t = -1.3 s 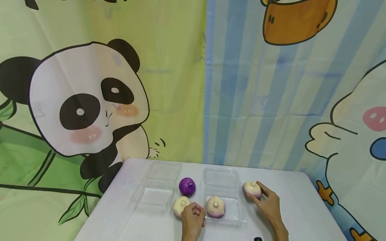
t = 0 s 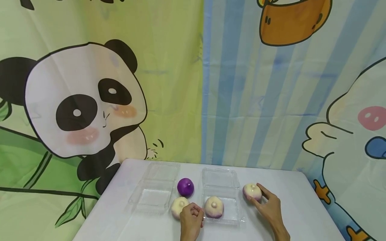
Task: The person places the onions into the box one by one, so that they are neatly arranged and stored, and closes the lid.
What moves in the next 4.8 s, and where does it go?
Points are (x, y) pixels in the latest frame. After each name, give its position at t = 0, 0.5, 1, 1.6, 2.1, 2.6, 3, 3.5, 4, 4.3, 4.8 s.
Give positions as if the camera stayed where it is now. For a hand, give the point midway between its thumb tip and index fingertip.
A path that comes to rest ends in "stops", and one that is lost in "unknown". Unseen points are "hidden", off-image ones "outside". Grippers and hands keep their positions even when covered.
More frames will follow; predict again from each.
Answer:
white and purple onion: (252, 193) (252, 191) (251, 191) (250, 191) (248, 191) (244, 192) (243, 194) (241, 195) (238, 197) (237, 199) (235, 201)
right hand: (253, 191) (253, 190) (252, 190) (250, 190) (249, 189) (245, 190) (244, 192) (241, 194) (238, 196) (236, 198) (234, 201)

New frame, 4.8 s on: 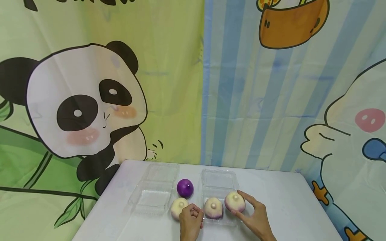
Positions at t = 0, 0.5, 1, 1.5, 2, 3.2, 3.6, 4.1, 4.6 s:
right hand: (234, 202) (231, 205) (231, 204) (230, 205) (230, 206) (231, 198) (236, 184) (238, 180) (243, 175)

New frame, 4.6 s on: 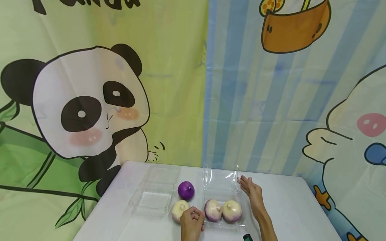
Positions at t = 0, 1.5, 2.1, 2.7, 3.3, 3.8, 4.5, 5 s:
right hand: (245, 178) (251, 187) (248, 191) (251, 192) (254, 202) (246, 217) stops

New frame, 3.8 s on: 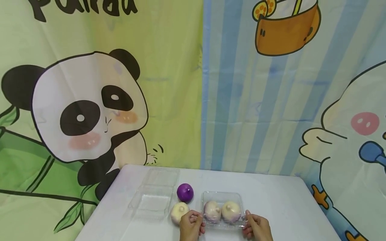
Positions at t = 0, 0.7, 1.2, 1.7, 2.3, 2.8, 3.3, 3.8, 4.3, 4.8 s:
white and purple onion: (231, 212) (231, 212) (231, 212) (231, 212) (231, 212) (231, 211) (237, 210) (243, 211) (244, 208) (256, 209)
white and purple onion: (212, 212) (212, 212) (212, 212) (212, 212) (212, 212) (213, 211) (219, 214) (230, 223) (242, 227) (258, 229)
clear plastic clamshell box: (223, 209) (223, 209) (223, 210) (223, 209) (223, 210) (224, 209) (228, 210) (237, 215) (244, 217) (258, 218)
left hand: (202, 218) (202, 218) (202, 218) (202, 218) (202, 219) (202, 220) (211, 225) (230, 240) outside outside
right hand: (244, 217) (244, 220) (244, 220) (244, 220) (245, 219) (245, 219) (253, 216) (274, 220) (286, 221) (301, 225)

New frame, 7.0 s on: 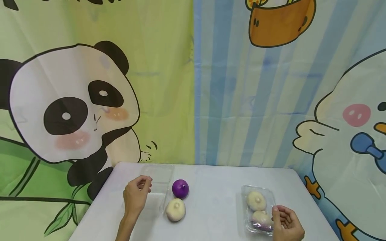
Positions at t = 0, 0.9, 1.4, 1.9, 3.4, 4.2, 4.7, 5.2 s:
left hand: (149, 181) (125, 190) (126, 194) stops
right hand: (277, 209) (269, 206) (260, 205) (236, 204) (196, 204) (185, 210) (182, 210) (180, 210)

